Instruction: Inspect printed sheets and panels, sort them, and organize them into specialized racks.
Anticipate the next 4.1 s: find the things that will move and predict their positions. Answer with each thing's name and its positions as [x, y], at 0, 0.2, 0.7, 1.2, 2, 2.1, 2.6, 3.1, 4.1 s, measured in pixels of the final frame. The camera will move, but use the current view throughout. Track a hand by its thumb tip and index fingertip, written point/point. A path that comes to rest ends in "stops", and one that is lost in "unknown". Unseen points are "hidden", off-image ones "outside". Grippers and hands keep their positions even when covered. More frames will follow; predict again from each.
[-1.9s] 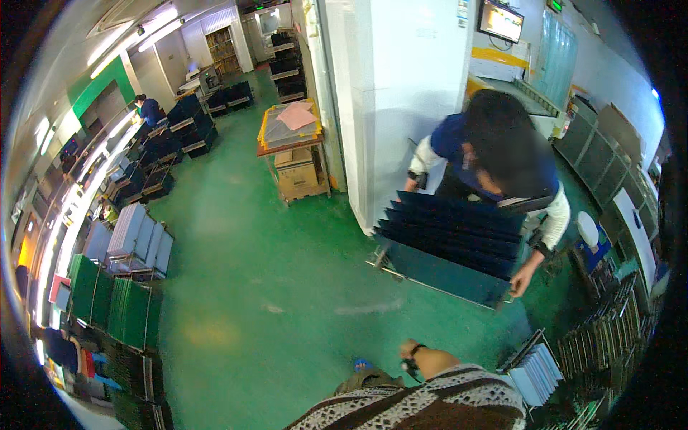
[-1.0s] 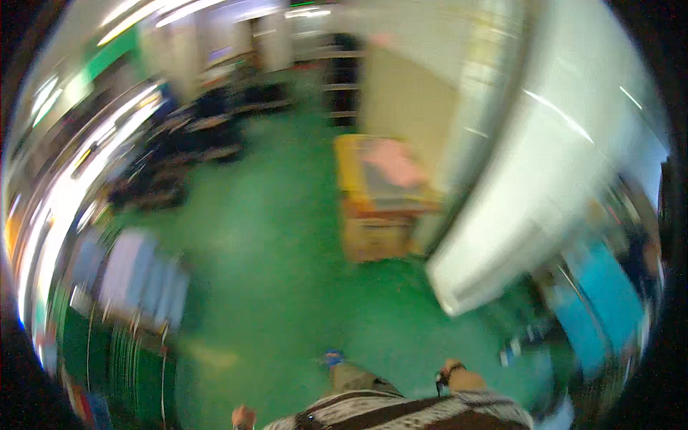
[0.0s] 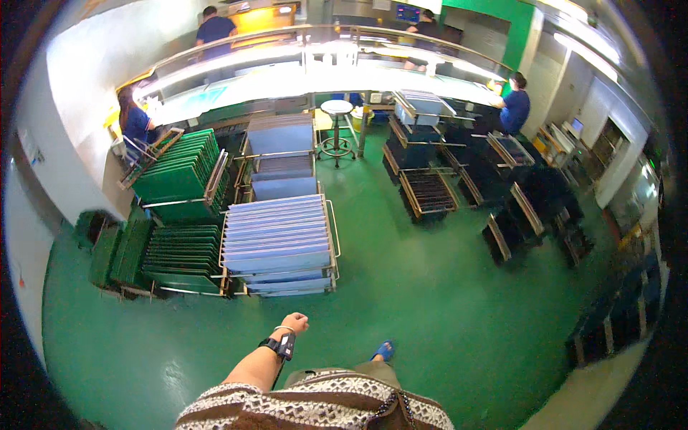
left hand: [305, 322]/[304, 325] [326, 327]/[323, 330] [309, 295]/[310, 299] [332, 333]/[337, 335] [354, 228]/[358, 234] [352, 200]/[355, 207] [335, 144]/[335, 148] [330, 135]/[330, 141] [302, 110]/[307, 112]
right hand: outside [468, 376]/[471, 377] [438, 208]/[435, 209] [367, 171]/[365, 175] [345, 171]/[345, 174] [358, 160]/[359, 165] [372, 114]/[373, 118] [378, 123]/[379, 125] [337, 71]/[337, 74]

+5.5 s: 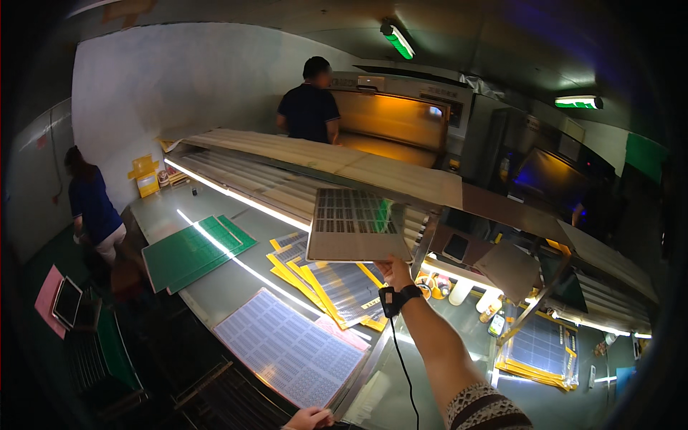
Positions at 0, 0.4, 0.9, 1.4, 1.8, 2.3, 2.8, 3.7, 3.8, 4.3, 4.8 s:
black-patterned printed panel: [358, 226] [314, 300] [296, 372] [292, 373] [287, 359] [287, 348] stops
left hand: [324, 409]/[328, 416] [228, 383]/[262, 383] [287, 398]/[291, 397] [293, 402]/[299, 402] [288, 404]/[297, 403] outside outside outside outside unknown
right hand: [386, 255]/[383, 252] [390, 335]/[382, 329] [366, 403]/[370, 407] outside/[330, 427] [337, 420]/[323, 409] [350, 426]/[339, 414] outside outside outside outside outside

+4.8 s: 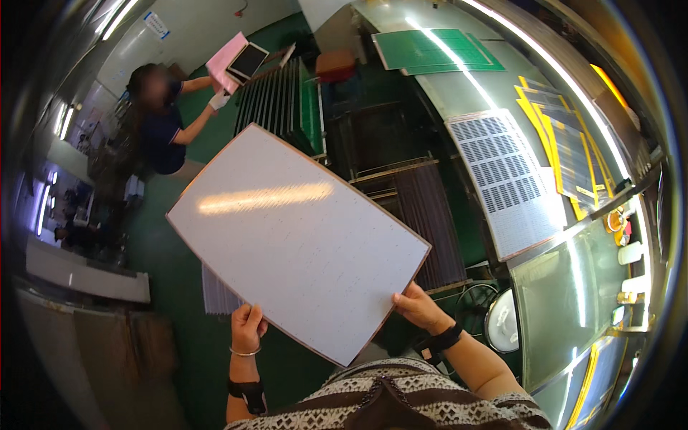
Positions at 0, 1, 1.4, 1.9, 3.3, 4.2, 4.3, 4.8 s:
blank pale blue copper-edged panel: [301, 239] [275, 234] [272, 230] [290, 229] [133, 323] [103, 281] [102, 275] [100, 258]
left hand: [256, 306]/[258, 322] [264, 333]/[266, 349] [262, 331]/[265, 344] [274, 313]/[283, 315] [142, 361]/[144, 358] [104, 305]/[105, 301] [102, 297]/[104, 293] [99, 278]/[99, 277]
right hand: [394, 296]/[385, 279] [401, 302]/[390, 287] [399, 299]/[388, 285] [404, 293]/[396, 274] [185, 345]/[190, 341] [146, 275]/[150, 275] [145, 270]/[148, 270] [127, 230]/[129, 229]

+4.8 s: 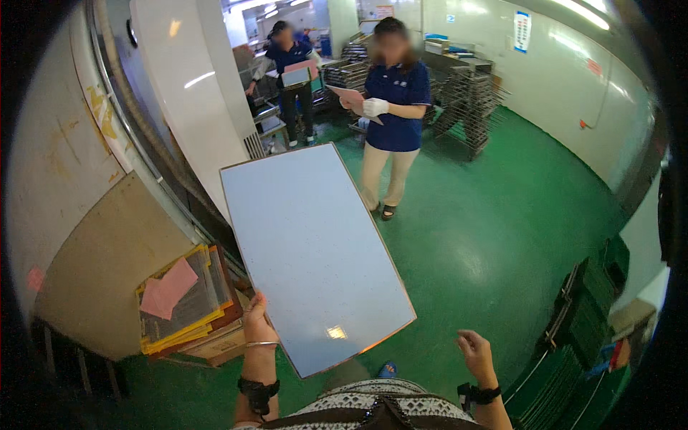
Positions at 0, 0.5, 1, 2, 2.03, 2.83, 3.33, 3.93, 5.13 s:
blank pale blue copper-edged panel: [315, 256] [289, 225] [304, 231] [297, 162] [298, 159] [293, 111] [275, 105] [286, 99] [279, 93]
left hand: [261, 294]/[265, 291] [245, 270]/[249, 267] [265, 285]/[270, 281] [263, 188]/[269, 189] [264, 185]/[270, 186] [273, 126]/[277, 127] [262, 120]/[263, 120] [279, 128]/[279, 128] [334, 168]/[340, 173]
right hand: [463, 340]/[460, 336] [366, 256]/[354, 233] [370, 256]/[358, 226] [354, 211]/[353, 193] [352, 203]/[352, 185] [359, 125]/[359, 123] [338, 111]/[338, 113] [313, 108]/[310, 113] [300, 104]/[299, 106]

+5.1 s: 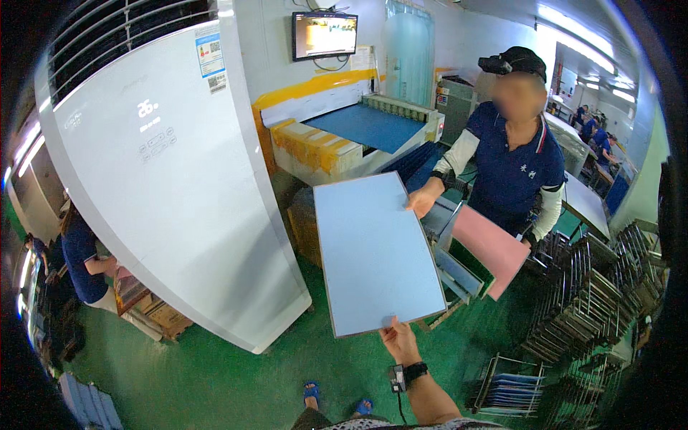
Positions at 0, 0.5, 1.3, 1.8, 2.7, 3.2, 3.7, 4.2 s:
blank pale blue copper-edged panel: [376, 254] [392, 175] hidden hidden hidden hidden hidden hidden
left hand: [269, 409]/[274, 415] [264, 418]/[269, 422] outside outside [96, 405]/[101, 408] [79, 371]/[84, 373] [58, 368]/[63, 371] [62, 358]/[70, 363]
right hand: [396, 315]/[394, 312] [343, 337]/[333, 331] [338, 396]/[341, 401] [124, 368]/[126, 369] [106, 310]/[110, 309] unknown

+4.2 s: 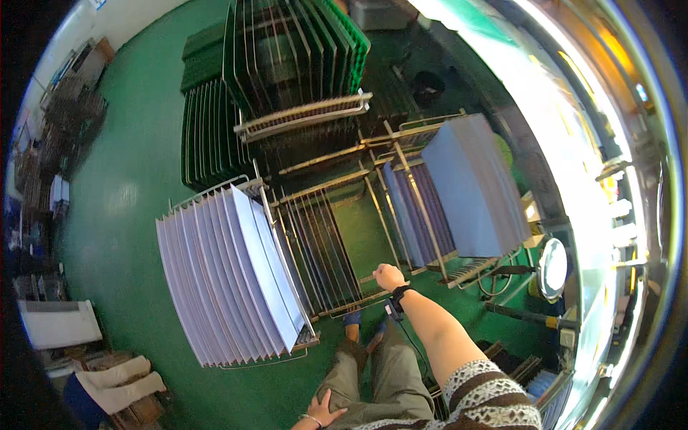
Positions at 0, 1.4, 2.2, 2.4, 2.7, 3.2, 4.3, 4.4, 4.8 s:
black-patterned printed panel: hidden hidden [550, 146] [550, 146] [550, 146] [550, 146] [558, 151] [576, 151] [580, 142]
blank pale blue copper-edged panel: [396, 220] [434, 282] [595, 269] [593, 278] [594, 263] [621, 240] stops
left hand: [344, 408]/[326, 394] [360, 270]/[382, 275] [566, 261]/[565, 266] [570, 288]/[561, 301] [563, 277]/[559, 292] [534, 210]/[529, 224] [549, 187]/[540, 197] [548, 170]/[531, 180] [576, 133]/[576, 141]
right hand: [373, 272]/[379, 272] [515, 338]/[525, 338] [610, 307]/[606, 309] [609, 287]/[608, 285] [601, 275]/[610, 263] [576, 241]/[577, 236] [583, 196]/[579, 198] [602, 191]/[600, 188] [604, 200]/[605, 186]

